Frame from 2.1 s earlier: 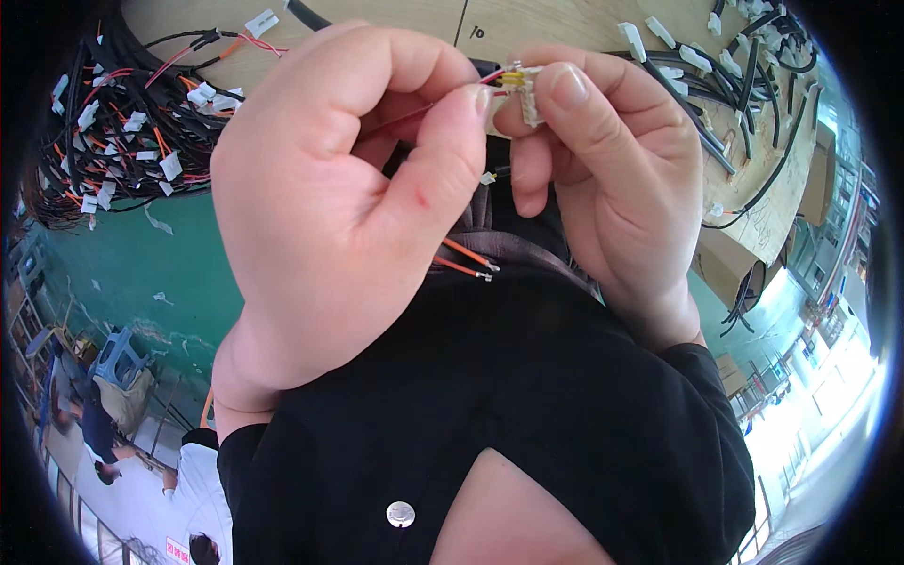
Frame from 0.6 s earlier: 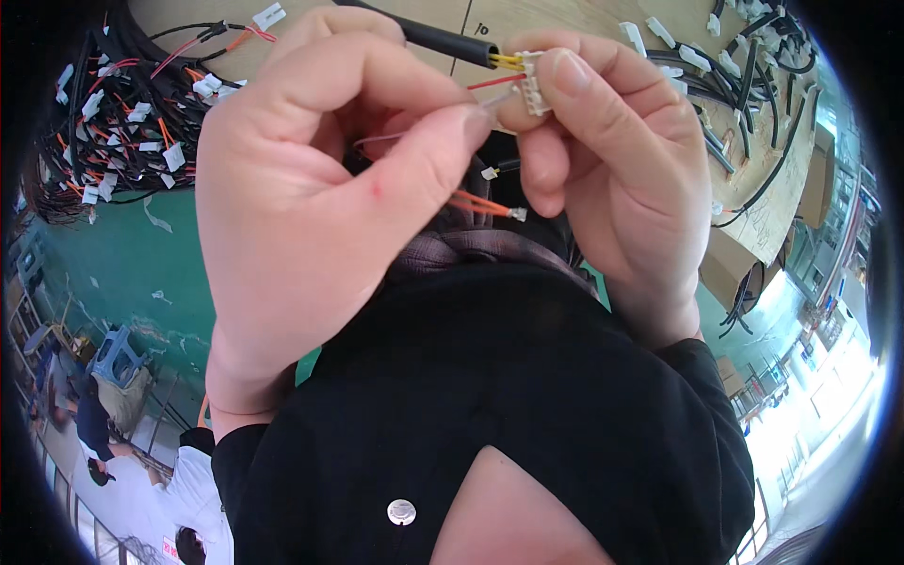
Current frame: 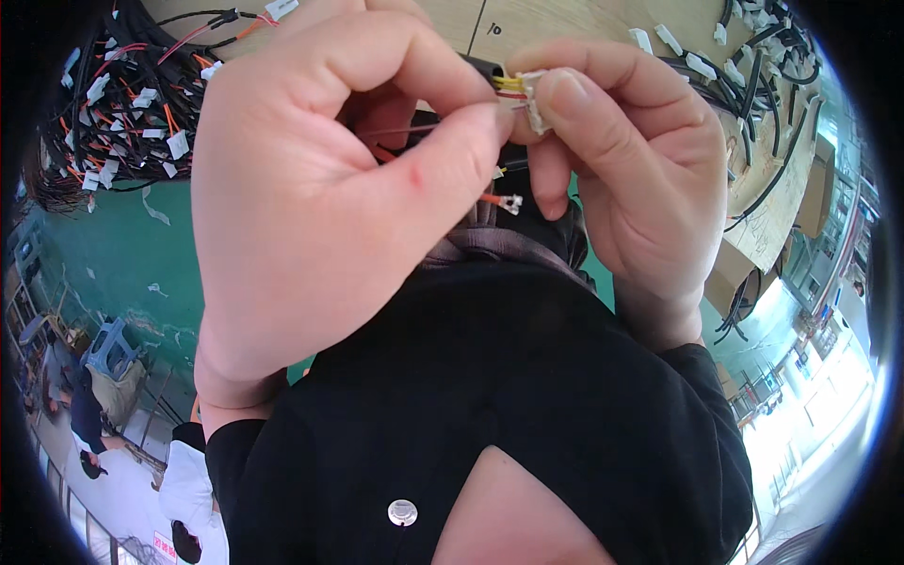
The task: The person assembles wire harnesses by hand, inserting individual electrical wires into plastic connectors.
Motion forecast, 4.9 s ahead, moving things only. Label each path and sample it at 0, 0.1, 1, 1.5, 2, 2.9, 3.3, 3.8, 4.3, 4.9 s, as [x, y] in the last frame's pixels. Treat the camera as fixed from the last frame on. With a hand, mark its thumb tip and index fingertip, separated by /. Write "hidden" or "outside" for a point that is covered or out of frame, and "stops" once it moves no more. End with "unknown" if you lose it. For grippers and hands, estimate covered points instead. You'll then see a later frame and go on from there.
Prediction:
short black cable with yellow wires and white connector: [497, 76] [504, 76] [518, 34] [516, 53] [515, 57] [500, 59] [495, 54] [494, 56] [502, 50] [527, 59]
long black cable with red and orange wires: [403, 130] [410, 131] [500, 97] [508, 84] [515, 80] [417, 128] [408, 131] [407, 130] stops
left hand: [516, 138]/[525, 133] [516, 146]/[523, 141] [453, 124]/[465, 93] [470, 117]/[478, 96] [477, 81]/[491, 89] [473, 126]/[472, 125] [490, 126]/[500, 128] [503, 130]/[504, 130] [512, 122]/[503, 116] [492, 113]/[489, 112]
right hand: [571, 67]/[525, 48] [571, 78]/[526, 54] [601, 30]/[553, 9] [575, 84]/[558, 37] [581, 89]/[564, 47] [597, 47]/[535, 34] [559, 50]/[528, 42] [567, 61]/[529, 44] [590, 61]/[548, 38] [596, 65]/[553, 39]

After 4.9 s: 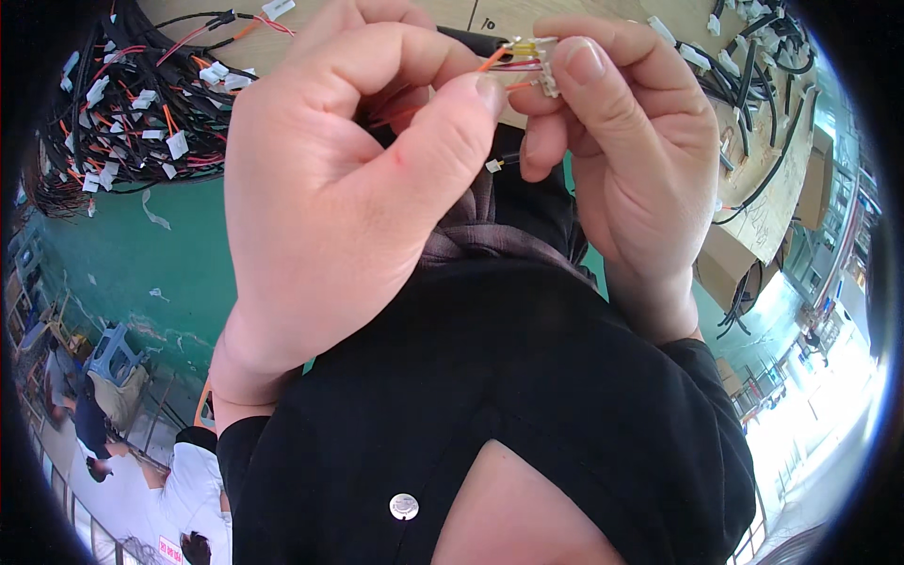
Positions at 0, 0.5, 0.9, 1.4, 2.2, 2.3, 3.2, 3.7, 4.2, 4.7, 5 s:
short black cable with yellow wires and white connector: [517, 49] [506, 52] [498, 54] [511, 53] [489, 44] [486, 45] [501, 62] [484, 46] [488, 47] [478, 78] [436, 89]
long black cable with red and orange wires: [403, 114] [393, 113] [415, 114] [406, 107] [400, 125] [398, 127] [518, 82] [416, 106] [500, 73] [431, 135] [395, 106]
left hand: [484, 102]/[481, 101] [471, 96]/[473, 90] [486, 105]/[497, 90] [477, 94]/[484, 76] [477, 117]/[493, 104] [479, 115]/[492, 106] [495, 110]/[509, 87] [465, 104]/[479, 82] [468, 104]/[483, 82] [473, 129]/[473, 109] [479, 124]/[472, 28]

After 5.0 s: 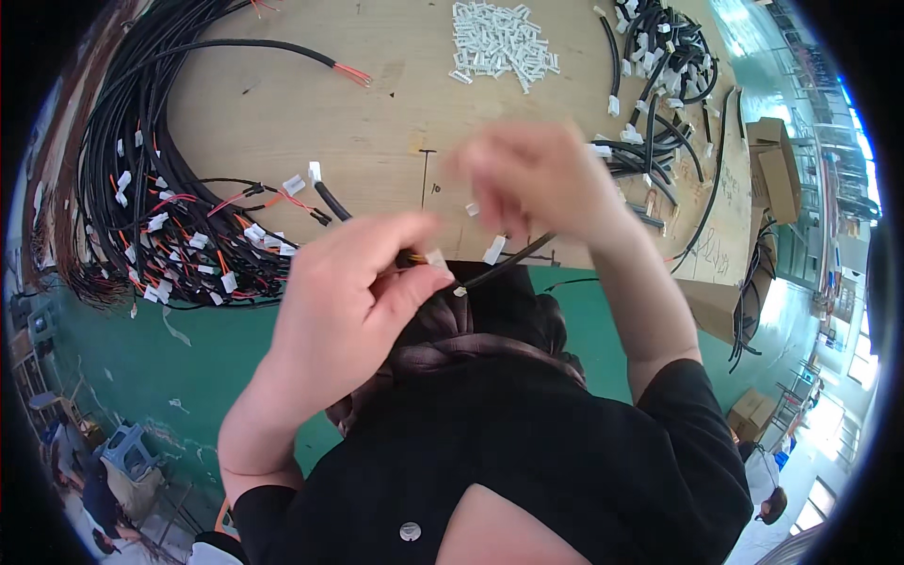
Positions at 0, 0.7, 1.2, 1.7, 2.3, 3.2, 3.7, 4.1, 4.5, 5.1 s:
short black cable with yellow wires and white connector: [410, 258] [288, 380] [401, 255] [397, 269] [395, 275] [403, 282] [400, 284] [394, 270] [408, 276] [407, 297]
long black cable with red and orange wires: [388, 271] [204, 383] [397, 231] [409, 260] [408, 265] [420, 273] [417, 276] [420, 274] [424, 273] [419, 298]
small white connector locking clip: hidden hidden hidden [395, 264] [399, 269] [409, 269] [408, 278] [411, 275] [414, 272] [410, 287]
left hand: [437, 275]/[424, 216] [161, 287]/[190, 225] [345, 224]/[380, 195] [353, 257]/[385, 225] [352, 268]/[374, 246] [360, 273]/[383, 256] [365, 279]/[376, 263] [377, 279]/[382, 260] [377, 276]/[383, 261] [390, 286]/[373, 253]
right hand: [472, 172]/[461, 186] [496, 59]/[487, 51] [456, 238]/[444, 218] [420, 285]/[405, 239] [432, 284]/[403, 244] [435, 292]/[421, 215] [430, 295]/[423, 244] [430, 286]/[420, 261] [433, 295]/[426, 243] [431, 296]/[407, 259]

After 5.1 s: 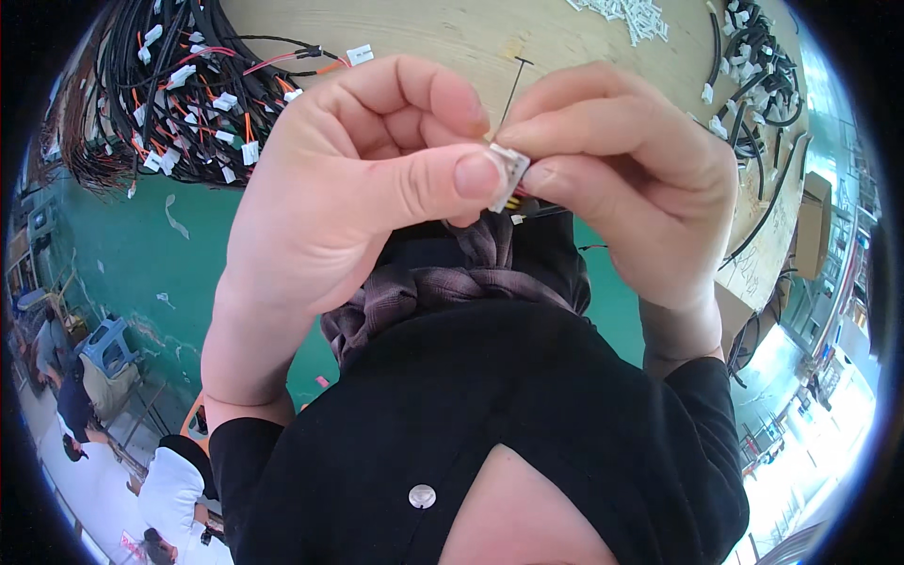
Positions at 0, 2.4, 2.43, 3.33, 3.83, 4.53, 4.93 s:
long black cable with red and orange wires: hidden outside outside [675, 136] [674, 156] [678, 162] [668, 148]
short black cable with yellow wires and white connector: hidden hidden hidden [767, 185] [659, 131] [683, 176] [677, 139]
left hand: [505, 159]/[469, 125] outside outside [680, 143]/[668, 142] [689, 159]/[671, 161] [691, 169]/[665, 171] [681, 161]/[668, 143]
right hand: [530, 196]/[519, 140] outside outside [769, 201]/[787, 186] [697, 174]/[692, 144] [702, 178]/[687, 164] [689, 177]/[676, 161]

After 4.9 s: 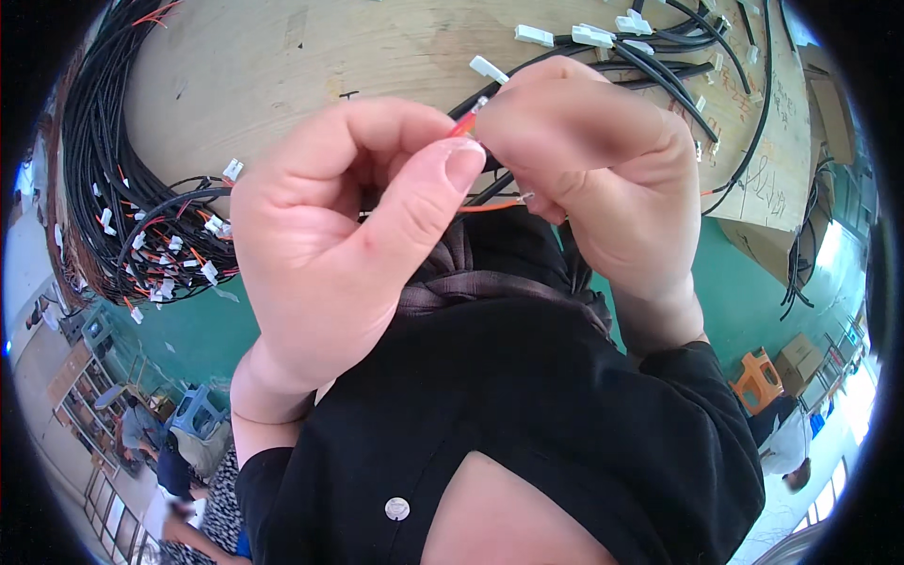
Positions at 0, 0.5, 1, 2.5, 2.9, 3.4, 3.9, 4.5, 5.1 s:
long black cable with red and orange wires: [463, 127] [465, 150] [429, 162] [420, 173] [431, 178] [403, 169] [406, 174] [403, 175] [404, 156]
short black cable with yellow wires and white connector: [473, 105] [496, 86] [512, 112] [505, 128] [509, 130] [503, 115] [498, 113] [489, 116] [493, 101]
left hand: [447, 155]/[446, 128] [469, 174]/[470, 152] [489, 153]/[487, 147] [472, 155]/[480, 154] [478, 154]/[485, 152] [495, 152]/[501, 137] [473, 148]/[482, 140] [466, 149]/[473, 146] [485, 142]/[488, 133]
right hand: [517, 146]/[492, 132] [556, 93]/[512, 70] [568, 97]/[540, 122] [552, 108]/[522, 141] [542, 112]/[516, 139] [558, 94]/[524, 129] [551, 105]/[517, 137] [550, 106]/[508, 129] [551, 92]/[514, 114]

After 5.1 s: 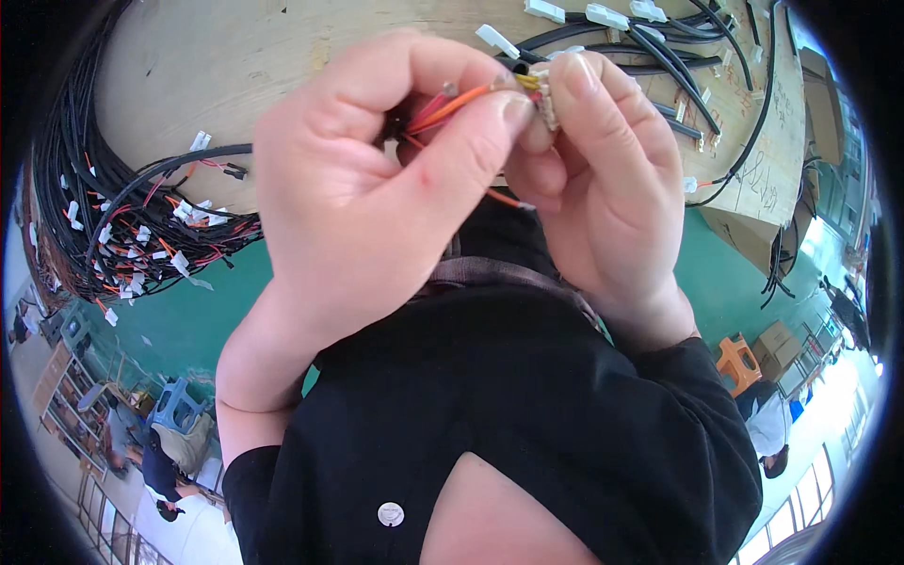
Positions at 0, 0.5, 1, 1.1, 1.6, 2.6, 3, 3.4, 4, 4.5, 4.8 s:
long black cable with red and orange wires: [415, 127] [393, 150] [393, 162] [389, 155] [392, 150] [396, 150] [412, 160] [401, 149] [418, 160] [380, 149] [386, 137]
short black cable with yellow wires and white connector: [520, 72] [505, 80] [500, 91] [506, 85] [505, 96] [501, 104] [496, 107] [516, 103] [511, 109] [516, 89] [510, 61]
left hand: [514, 116]/[516, 107] [485, 143]/[482, 107] [492, 158]/[480, 169] [478, 155]/[469, 175] [485, 156]/[456, 182] [496, 140]/[497, 155] [481, 154]/[480, 153] [484, 148]/[485, 141] [474, 152]/[481, 136] [475, 138]/[471, 129] [497, 147]/[493, 113]
right hand: [587, 70]/[543, 89] [581, 43]/[525, 36] [590, 66]/[527, 49] [590, 73]/[531, 55] [583, 86]/[526, 61] [552, 125]/[531, 88] [538, 122]/[519, 85] [573, 117]/[543, 80] [554, 137]/[540, 95] [593, 81]/[529, 57] [589, 52]/[522, 29]

